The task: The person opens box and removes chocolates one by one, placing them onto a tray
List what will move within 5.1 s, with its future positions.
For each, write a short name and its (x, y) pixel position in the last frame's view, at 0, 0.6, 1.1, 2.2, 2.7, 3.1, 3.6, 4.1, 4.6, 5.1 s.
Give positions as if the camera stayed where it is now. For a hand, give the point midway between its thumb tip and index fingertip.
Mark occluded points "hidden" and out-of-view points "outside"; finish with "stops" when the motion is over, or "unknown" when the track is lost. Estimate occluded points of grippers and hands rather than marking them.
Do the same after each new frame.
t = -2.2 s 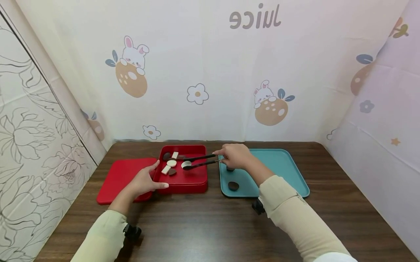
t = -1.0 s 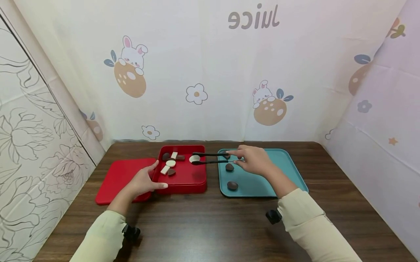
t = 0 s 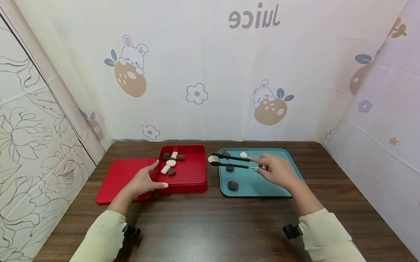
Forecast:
black tongs: (237, 162) (250, 165) (261, 167) (267, 171) (268, 170) (267, 168) (262, 164) (251, 163) (240, 163) (230, 162)
oval white chocolate: (213, 159) (227, 159) (237, 160) (246, 165) stops
right hand: (259, 165) (273, 171) (282, 175) (289, 176) (289, 174) (289, 173) (283, 170) (272, 168) (262, 167) (252, 163)

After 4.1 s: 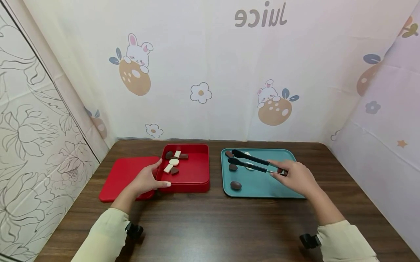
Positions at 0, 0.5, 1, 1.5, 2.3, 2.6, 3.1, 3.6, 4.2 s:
black tongs: (255, 164) (244, 163) (234, 162) (219, 164) (206, 162) (204, 163) (198, 165) (195, 165) (193, 165)
right hand: (277, 169) (266, 168) (256, 164) (241, 164) (224, 160) (220, 161) (215, 162) (210, 164) (209, 164)

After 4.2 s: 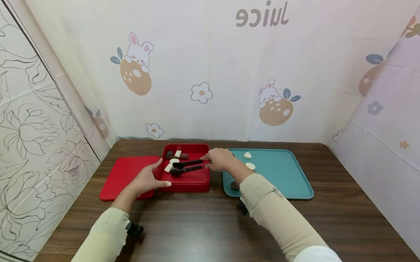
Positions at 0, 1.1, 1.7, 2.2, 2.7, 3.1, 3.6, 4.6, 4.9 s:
black tongs: (193, 165) (198, 165) (203, 165) (211, 164) (222, 163) (232, 163) (246, 164) (271, 173) (277, 177)
triangular brown chocolate: (175, 170) (178, 168) (182, 167) (189, 164) (199, 161) (208, 159) (221, 159) (245, 168) (250, 172)
right hand: (210, 164) (215, 165) (223, 166) (232, 165) (245, 166) (255, 166) (269, 169) (295, 180) (302, 183)

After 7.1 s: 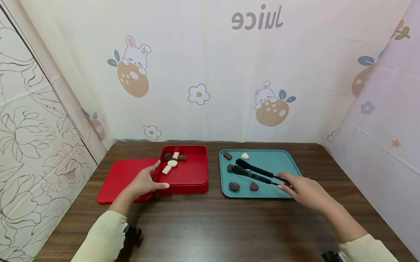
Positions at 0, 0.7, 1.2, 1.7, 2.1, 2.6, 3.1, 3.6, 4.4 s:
black tongs: (260, 173) (238, 162) (222, 158) (209, 159) (200, 160) (189, 164) (186, 165) (183, 166) (182, 166)
right hand: (283, 183) (261, 169) (241, 162) (228, 160) (217, 160) (206, 162) (203, 164) (199, 166) (198, 166)

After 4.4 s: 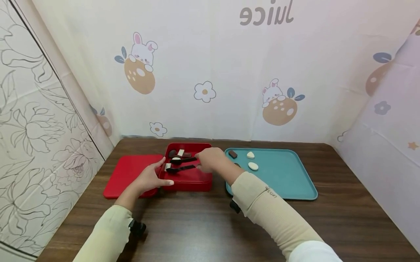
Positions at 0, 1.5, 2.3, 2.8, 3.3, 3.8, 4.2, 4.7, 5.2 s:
black tongs: (187, 164) (200, 158) (201, 156) (200, 158) (199, 159) (201, 159) (204, 158) (213, 158) (222, 157)
round white chocolate: (176, 159) (185, 158) (184, 158) (185, 161) (185, 161) (186, 161) (187, 160) (194, 159) (202, 156)
right hand: (202, 164) (217, 158) (218, 156) (217, 157) (217, 159) (220, 159) (223, 159) (233, 159) (245, 160)

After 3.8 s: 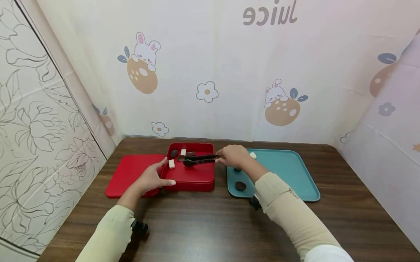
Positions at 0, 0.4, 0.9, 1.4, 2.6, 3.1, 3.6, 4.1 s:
black tongs: (203, 159) (206, 158) (215, 158) (225, 158) (255, 162) (270, 162) (281, 163) (286, 164)
round white chocolate: (188, 161) (189, 160) (196, 159) (204, 156) (232, 157) (247, 154) (260, 152) (268, 153)
right hand: (222, 160) (225, 159) (235, 160) (247, 160) (280, 169) (294, 172) (304, 174) (305, 175)

